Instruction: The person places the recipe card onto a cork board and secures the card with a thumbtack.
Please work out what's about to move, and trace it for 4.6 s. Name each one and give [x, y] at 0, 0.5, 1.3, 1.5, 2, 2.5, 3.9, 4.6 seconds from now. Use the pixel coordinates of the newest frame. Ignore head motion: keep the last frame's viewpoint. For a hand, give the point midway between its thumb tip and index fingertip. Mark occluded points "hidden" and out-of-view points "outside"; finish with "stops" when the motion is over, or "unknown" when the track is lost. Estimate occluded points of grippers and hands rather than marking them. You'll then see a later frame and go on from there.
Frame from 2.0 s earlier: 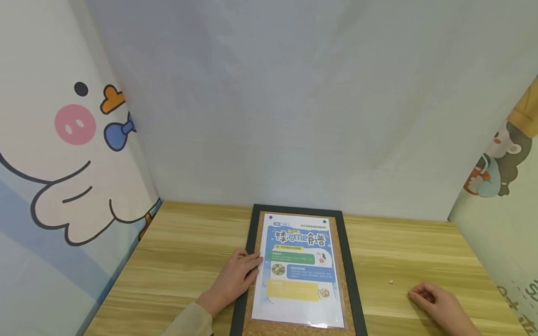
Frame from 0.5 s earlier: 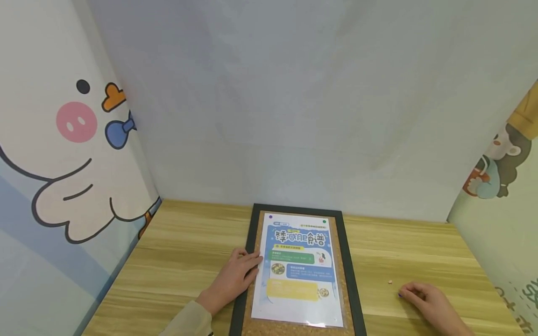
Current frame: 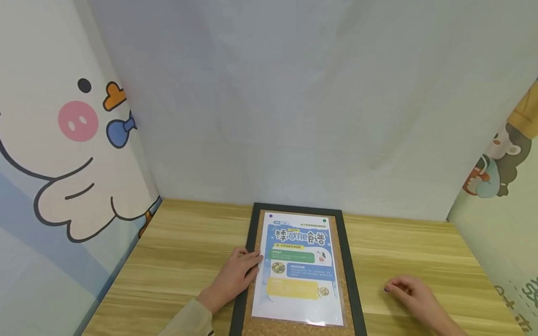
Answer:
blue thumbtack: [387, 289] [371, 287] [342, 287] [335, 288] [314, 290] [294, 294] [264, 309] [261, 309]
right hand: [376, 280] [361, 277] [334, 277] [327, 278] [307, 279] [288, 283] [258, 298] [257, 297]

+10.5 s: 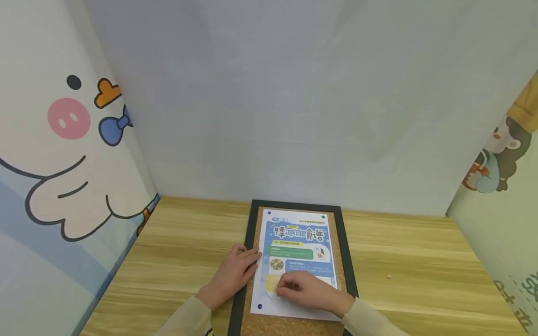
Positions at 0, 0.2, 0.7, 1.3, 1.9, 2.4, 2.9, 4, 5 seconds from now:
white thumbtack: [388, 276] [388, 276] [388, 276] [388, 276] [388, 276] [389, 276] [388, 276] [374, 285] [342, 310]
right hand: [273, 285] [285, 281] [322, 277] [366, 270] [379, 267] [378, 268] [379, 268] [363, 275] [334, 296]

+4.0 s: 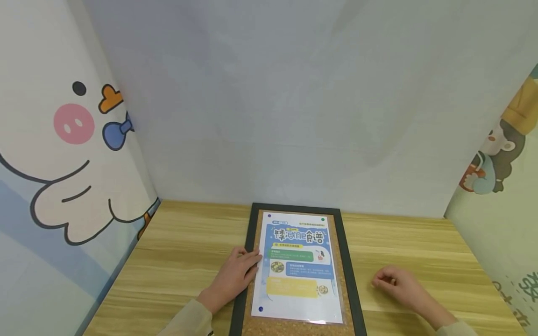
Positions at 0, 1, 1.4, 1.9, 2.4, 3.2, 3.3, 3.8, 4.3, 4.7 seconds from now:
white thumbtack: [373, 286] [343, 310] [338, 313] stops
right hand: [363, 276] [334, 297] [328, 301] stops

